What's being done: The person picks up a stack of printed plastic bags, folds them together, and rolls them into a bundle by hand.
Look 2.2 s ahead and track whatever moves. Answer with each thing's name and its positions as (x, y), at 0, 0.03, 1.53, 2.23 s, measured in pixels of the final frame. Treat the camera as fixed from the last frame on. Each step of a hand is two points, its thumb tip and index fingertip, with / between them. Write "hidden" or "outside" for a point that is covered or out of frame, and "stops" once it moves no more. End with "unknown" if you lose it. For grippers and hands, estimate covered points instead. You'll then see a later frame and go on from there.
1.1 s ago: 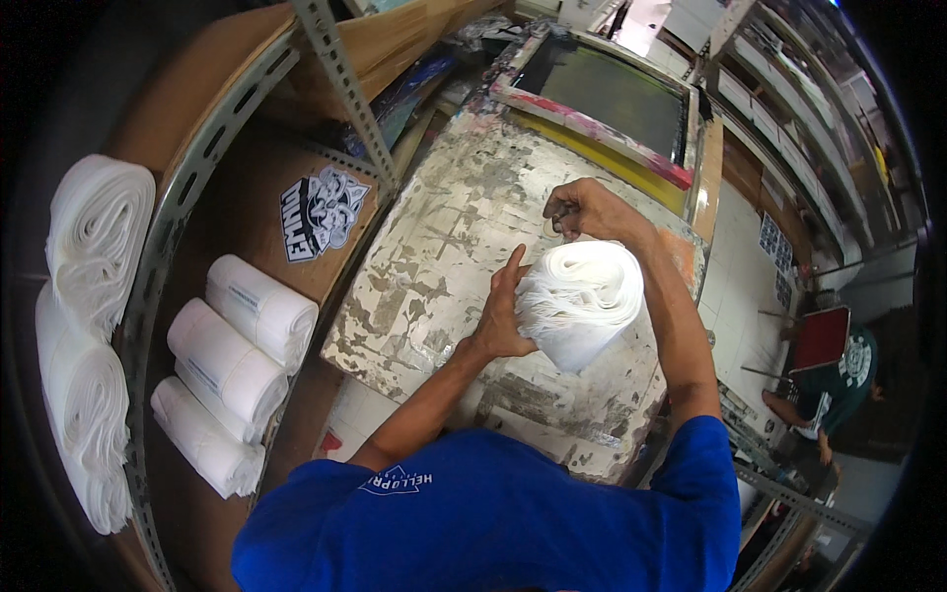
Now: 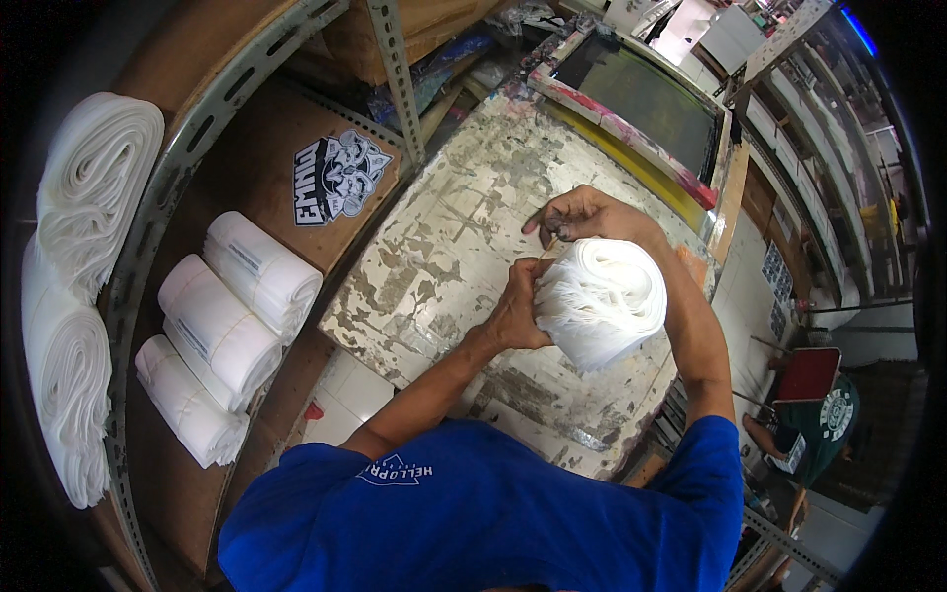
thin rubber band: (558, 234) (557, 240) (669, 259) hidden
right hand: (561, 237)/(557, 239) (567, 230)/(562, 235) (681, 335)/(676, 316) (615, 426)/(599, 386)

